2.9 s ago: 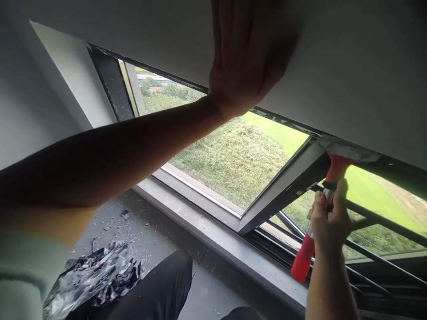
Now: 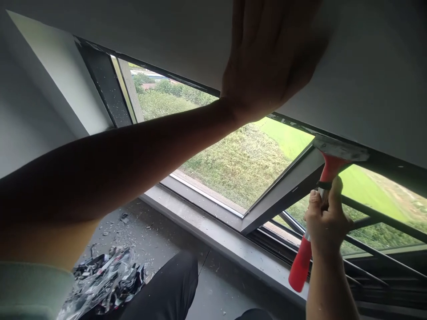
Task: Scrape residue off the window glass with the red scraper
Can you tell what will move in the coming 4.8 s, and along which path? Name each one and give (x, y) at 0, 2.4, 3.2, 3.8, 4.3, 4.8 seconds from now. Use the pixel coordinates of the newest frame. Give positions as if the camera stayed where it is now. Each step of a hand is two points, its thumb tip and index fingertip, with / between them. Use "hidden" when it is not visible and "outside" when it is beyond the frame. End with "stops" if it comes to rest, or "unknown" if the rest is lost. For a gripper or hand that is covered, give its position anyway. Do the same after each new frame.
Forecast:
red-handled scraper: (318, 213) hidden (298, 204) (311, 214) (310, 214) (316, 211)
left hand: (316, 53)/outside (317, 45)/outside (321, 36)/outside (320, 40)/outside (320, 40)/outside (319, 43)/outside

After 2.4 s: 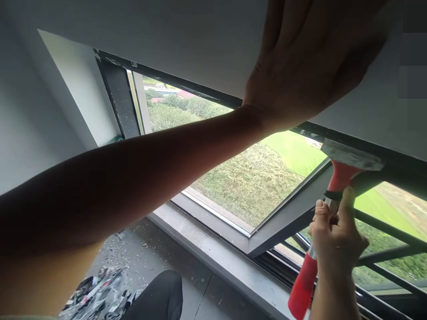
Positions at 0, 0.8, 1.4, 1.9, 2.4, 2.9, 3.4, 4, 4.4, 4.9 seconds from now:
red-handled scraper: hidden (328, 229) (346, 243) (343, 243) (350, 239) (357, 235) (369, 250) (371, 247) (336, 233) (322, 234)
left hand: (380, 43)/outside (382, 34)/outside (368, 44)/outside (369, 43)/outside (369, 46)/outside (368, 49)/outside (358, 61)/outside (349, 65)/outside stops

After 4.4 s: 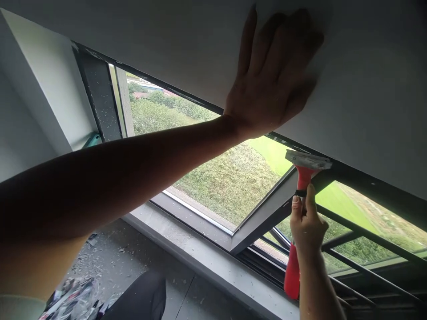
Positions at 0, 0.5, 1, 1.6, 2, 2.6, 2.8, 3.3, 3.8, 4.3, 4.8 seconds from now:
red-handled scraper: (298, 222) (288, 223) (295, 227) (297, 232) (291, 224) (282, 224) (280, 213) (280, 214) (276, 212) (269, 211) (266, 207)
left hand: (298, 91)/(321, 38) (298, 92)/(323, 38) (307, 87)/(320, 37) (313, 87)/(321, 38) (312, 86)/(320, 39) (316, 90)/(315, 43) (315, 86)/(316, 43) (315, 86)/(316, 45) (316, 83)/(318, 44) (313, 84)/(318, 46) (313, 79)/(321, 44)
right hand: (294, 197)/(310, 185) (290, 196)/(307, 187) (296, 198)/(315, 188) (295, 199)/(316, 189) (291, 195)/(311, 184) (280, 190)/(298, 178) (279, 189)/(297, 178) (276, 188)/(295, 176) (274, 186)/(292, 174) (269, 183)/(288, 171) (264, 180)/(281, 169)

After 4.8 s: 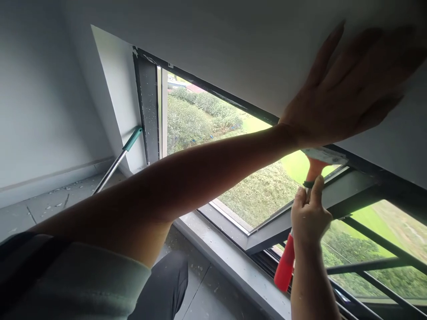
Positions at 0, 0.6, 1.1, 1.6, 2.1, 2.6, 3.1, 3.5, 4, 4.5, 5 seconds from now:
red-handled scraper: (300, 215) (285, 198) (274, 192) (266, 194) (237, 175) (222, 164) (219, 161) (220, 162) (219, 161) (219, 163) (215, 159)
left hand: (398, 95)/(408, 55) (400, 94)/(409, 48) (254, 195)/(252, 185) (248, 231)/(250, 239) (222, 213)/(227, 221) (207, 200)/(213, 209) (200, 198)/(207, 209) (201, 197)/(208, 207) (202, 199)/(212, 207) (204, 199)/(214, 206) (197, 195)/(207, 203)
right hand: (300, 188)/(321, 179) (288, 180)/(306, 171) (277, 175)/(295, 162) unknown

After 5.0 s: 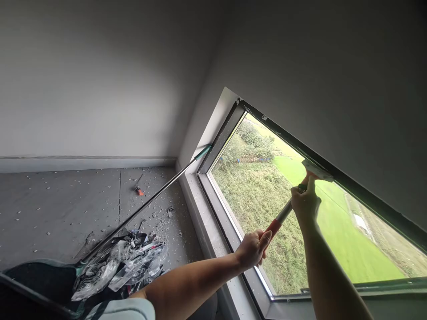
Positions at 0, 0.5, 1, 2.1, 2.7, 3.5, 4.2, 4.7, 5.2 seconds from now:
red-handled scraper: (290, 204) (287, 199) (282, 196) (275, 190) (274, 189) (283, 196) (291, 206) stops
left hand: (270, 232)/(270, 242) (267, 225)/(267, 235) (264, 218)/(261, 230) (258, 210)/(254, 222) (256, 210)/(255, 221) (263, 222)/(261, 232) (270, 233)/(271, 241) (271, 233)/(273, 240) (272, 236)/(273, 243)
right hand: (296, 188)/(304, 178) (293, 183)/(300, 175) (290, 179)/(296, 171) (283, 175)/(291, 167) (283, 175)/(290, 169) (290, 183)/(297, 177) (298, 189)/(310, 178) (298, 189)/(307, 180) (299, 191)/(308, 183)

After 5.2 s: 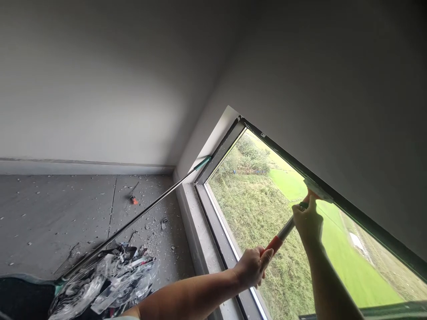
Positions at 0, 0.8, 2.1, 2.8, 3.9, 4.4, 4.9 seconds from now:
red-handled scraper: (291, 224) (289, 221) (257, 185) (254, 181) hidden (234, 242) (251, 186)
left hand: (271, 252)/(271, 261) (269, 249)/(268, 257) (242, 199)/(240, 211) (241, 194)/(237, 206) unknown
right hand: (296, 207)/(304, 199) (295, 205)/(303, 199) (264, 171)/(271, 167) (262, 168)/(269, 163) unknown

